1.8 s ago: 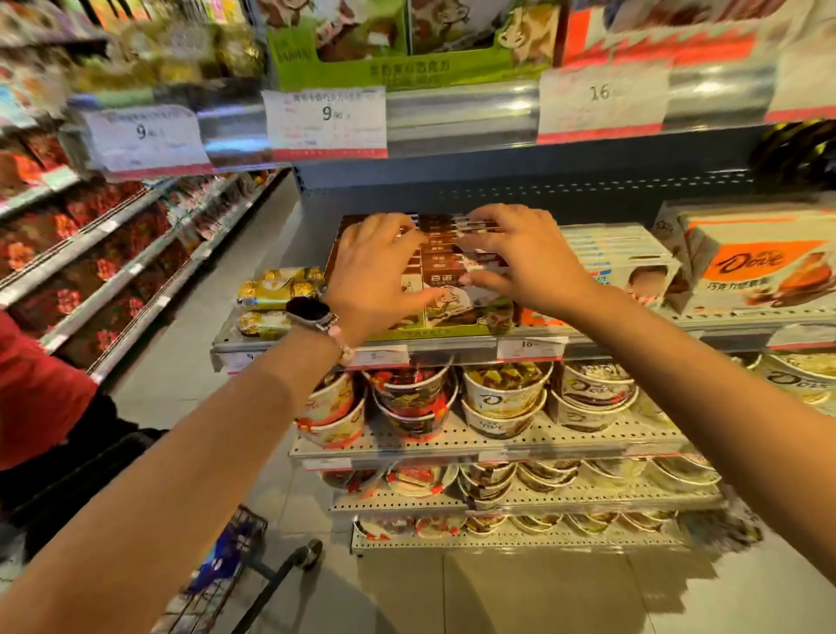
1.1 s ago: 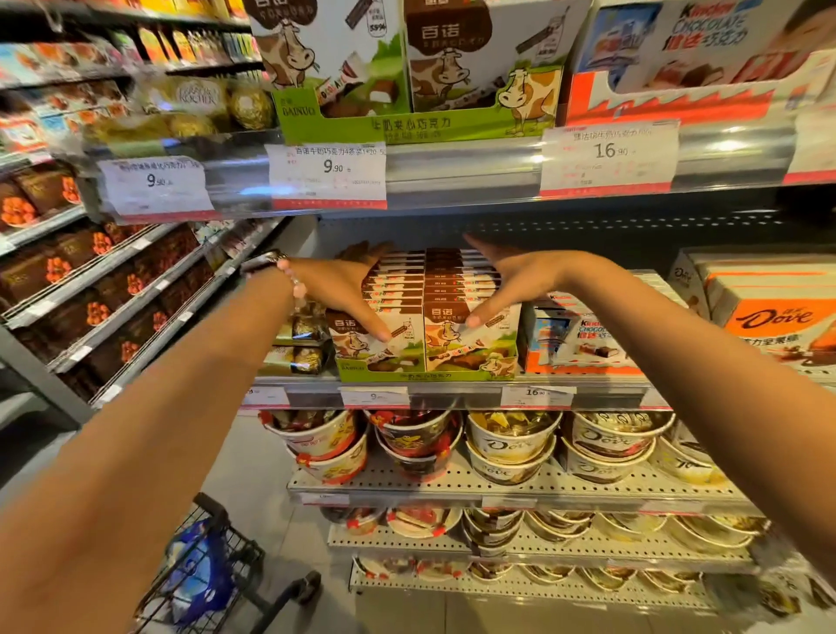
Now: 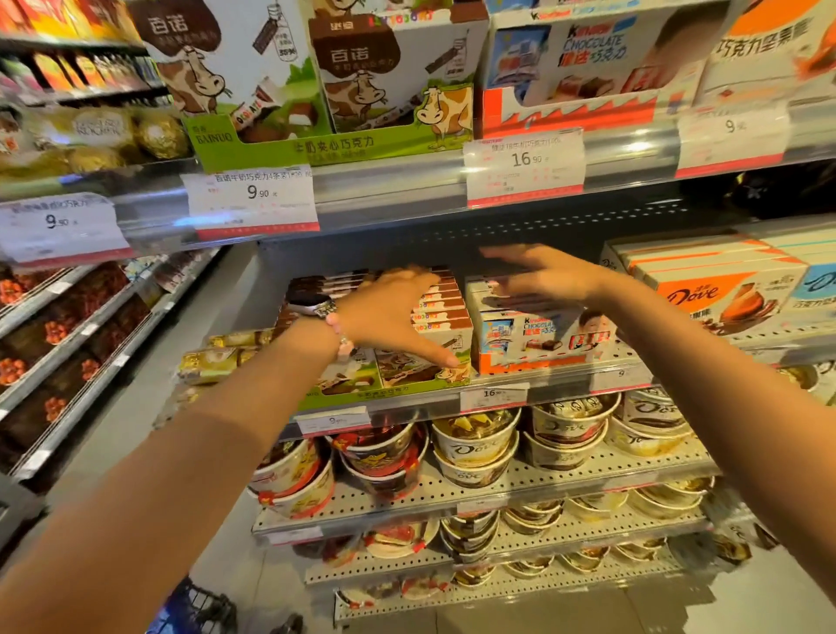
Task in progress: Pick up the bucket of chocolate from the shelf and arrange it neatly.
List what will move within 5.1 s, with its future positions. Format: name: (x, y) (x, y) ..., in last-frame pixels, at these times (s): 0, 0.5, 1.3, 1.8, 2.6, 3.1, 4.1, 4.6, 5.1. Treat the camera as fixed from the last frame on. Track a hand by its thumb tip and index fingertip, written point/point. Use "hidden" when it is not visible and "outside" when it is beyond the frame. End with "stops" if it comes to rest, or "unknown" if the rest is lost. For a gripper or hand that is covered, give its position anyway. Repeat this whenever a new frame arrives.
brown and white chocolate box with cow picture: hidden outside outside outside outside outside outside (396, 13) hidden
row of cow-print chocolate boxes: (396, 76) (396, 76) (396, 76) (396, 76) (395, 56) (394, 51) (396, 57) (396, 56) (393, 50)
left hand: (460, 357)/(451, 282) (515, 338)/(499, 298) (501, 312)/(497, 284) (323, 69)/outside (343, 85)/outside (362, 42)/outside (357, 40)/outside (365, 41)/(355, 4) (298, 63)/(288, 20)
right hand: (491, 296)/(480, 255) (527, 342)/(500, 284) (519, 296)/(480, 280) (373, 57)/outside (358, 39)/outside outside outside outside (399, 52)/(388, 33)

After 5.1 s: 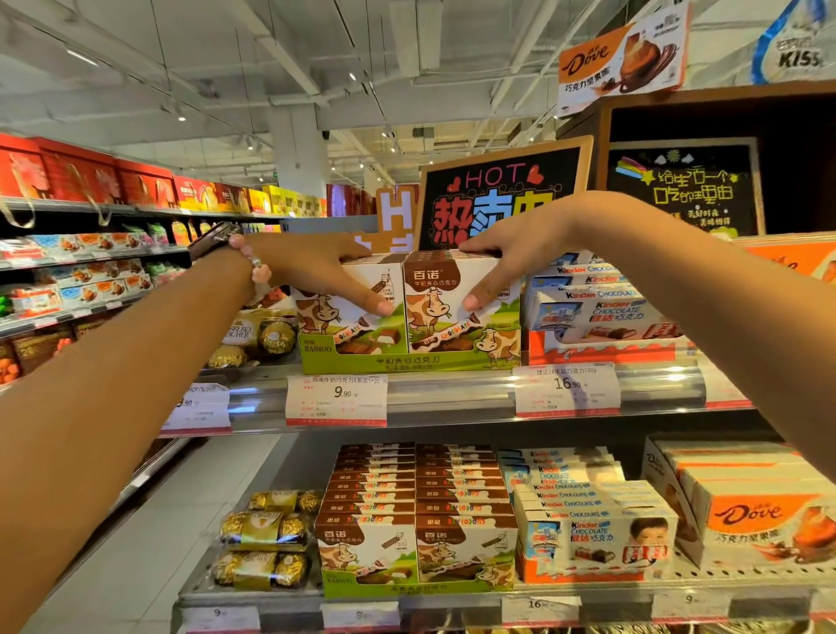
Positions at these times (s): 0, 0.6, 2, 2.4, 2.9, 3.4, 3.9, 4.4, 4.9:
row of cow-print chocolate boxes: (461, 301) (510, 315) stops
white Kinder chocolate box: (581, 259) (581, 259) (600, 255) (602, 255) (605, 254) (602, 261) (593, 265) hidden hidden
left hand: (395, 317)/(383, 265) (516, 312)/(504, 213) (575, 310)/(594, 246) (574, 309)/(594, 244) (547, 258)/(557, 253) (545, 253)/(546, 251) (578, 287)/(565, 274) (560, 310)/(553, 266) (555, 334)/(536, 277)
right hand: (465, 302)/(455, 277) (586, 215)/(555, 212) (641, 248)/(614, 247) (641, 246)/(619, 236) (665, 245)/(639, 239) (663, 247)/(637, 250) (614, 287)/(594, 254) (617, 301)/(590, 251) (605, 320)/(591, 264)

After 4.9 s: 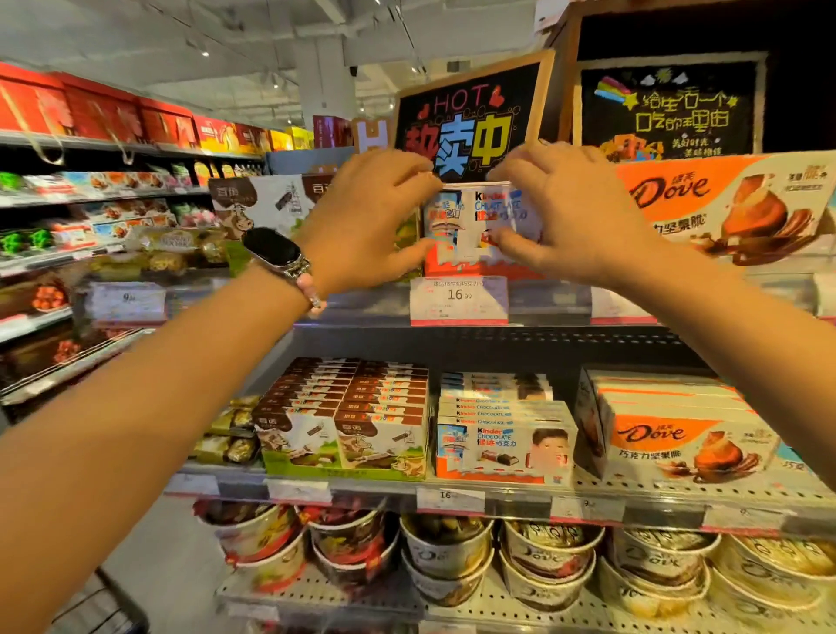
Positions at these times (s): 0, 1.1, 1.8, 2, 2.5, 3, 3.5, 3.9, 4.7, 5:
cream and red wafer tub: hidden outside (291, 611) (289, 611) (290, 617) (284, 624) (285, 627) (287, 618) (281, 605) (287, 599)
cream and red wafer tub: hidden outside (373, 621) (371, 621) (368, 623) outside outside (367, 617) (367, 601) (371, 599)
left hand: (435, 241)/(432, 188) outside outside/(265, 630) outside/(269, 631) outside (267, 624)/(270, 633) (269, 629)/outside outside/(266, 605) outside/(258, 605) outside/(259, 602)
right hand: (487, 230)/(489, 177) outside outside outside outside outside outside outside/(395, 611) outside/(398, 597) outside/(393, 605)

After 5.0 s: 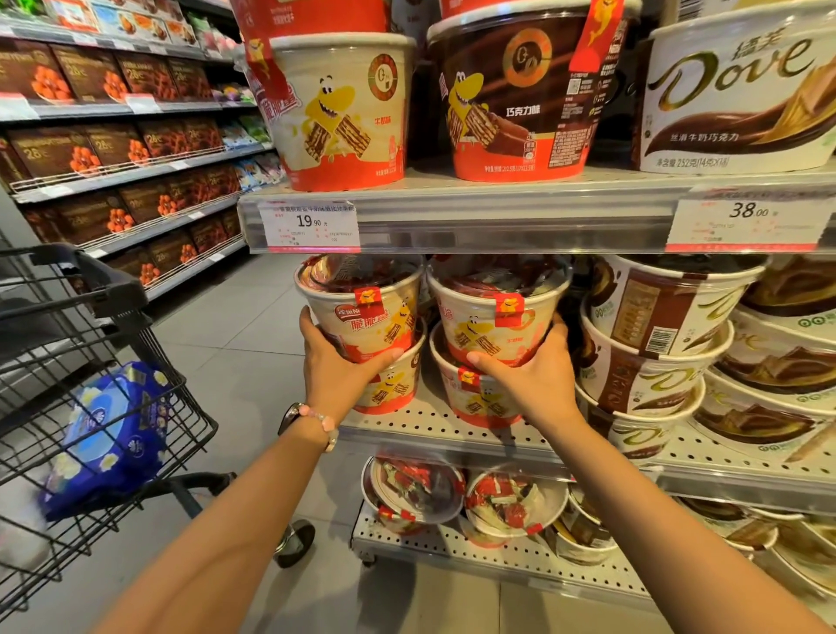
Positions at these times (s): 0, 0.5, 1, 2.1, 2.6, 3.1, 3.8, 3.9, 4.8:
cream and red wafer tub: (415, 488) (415, 488) (415, 488) (417, 484) (415, 486) (412, 479) (406, 481) (405, 480) (396, 482)
cream and red wafer tub: (515, 499) (515, 499) (515, 499) (517, 500) (516, 499) (509, 494) (508, 492) (506, 492) (496, 492)
left hand: (399, 347)/(318, 300) (401, 340)/(327, 310) (403, 342)/(333, 314) (414, 510)/(380, 503) (402, 497)/(386, 490) (389, 455)/(384, 459) (426, 520)/(385, 470) (433, 515)/(383, 468) (420, 512)/(372, 476)
right hand: (472, 354)/(539, 312) (464, 353)/(561, 310) (478, 355)/(531, 314) (526, 531)/(525, 533) (534, 512)/(540, 510) (535, 471)/(523, 484) (489, 526)/(535, 482) (483, 518)/(533, 478) (473, 507)/(529, 476)

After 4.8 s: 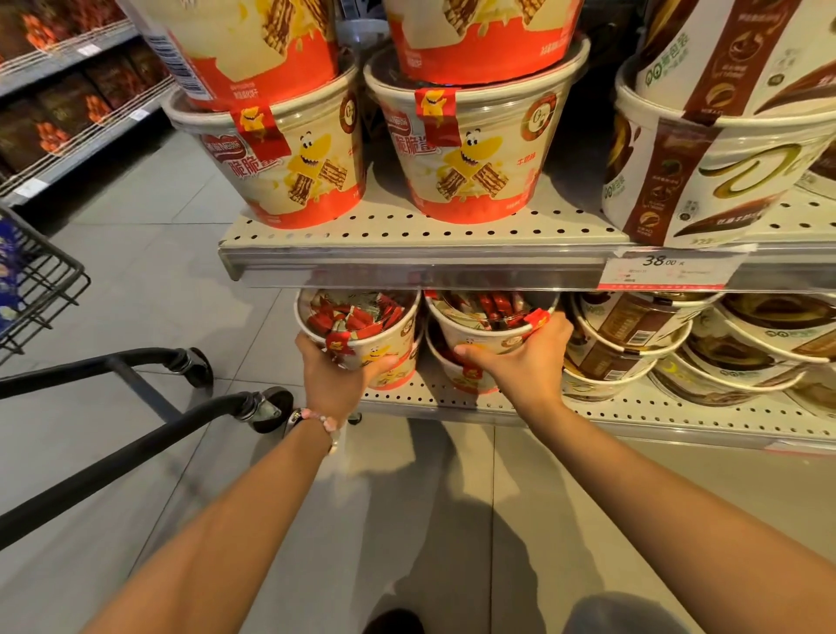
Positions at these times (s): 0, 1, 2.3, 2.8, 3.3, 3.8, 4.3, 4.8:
cream and red wafer tub: (489, 323) (485, 327) (506, 324) stops
stack of three brown and white Dove tubs: (731, 72) (731, 72) (709, 24) (698, 28) (715, 18) (717, 20) outside outside
stack of three brown and white Dove tubs: (816, 177) (816, 177) outside outside outside stops
left hand: (393, 361)/(330, 326) (397, 352)/(338, 323) outside/(651, 30) (807, 143)/(616, 26) (774, 180)/(605, 79) (770, 180)/(597, 109) (765, 193)/(615, 113) (734, 195)/(608, 120)
right hand: (459, 348)/(531, 307) (478, 358)/(526, 302) outside outside outside (775, 179)/(747, 108) (750, 176)/(761, 94) (707, 167)/(775, 99)

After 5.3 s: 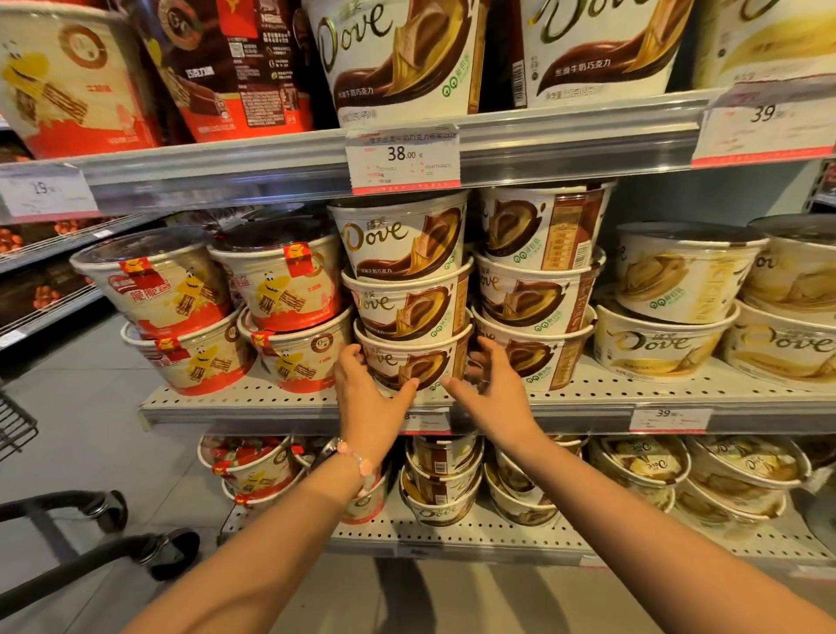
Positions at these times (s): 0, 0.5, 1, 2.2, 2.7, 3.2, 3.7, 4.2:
left hand: (418, 385)/(364, 348) (520, 372)/(480, 337) (545, 362)/(480, 315) (554, 363)/(484, 333) (544, 361)/(486, 335) (542, 363)/(490, 342) (547, 366)/(495, 347) (562, 294)/(491, 245)
right hand: (441, 379)/(474, 335) (516, 370)/(601, 327) (532, 364)/(581, 320) (539, 374)/(589, 332) (528, 374)/(587, 324) (532, 375)/(583, 324) (538, 376)/(583, 322) (557, 242)/(625, 211)

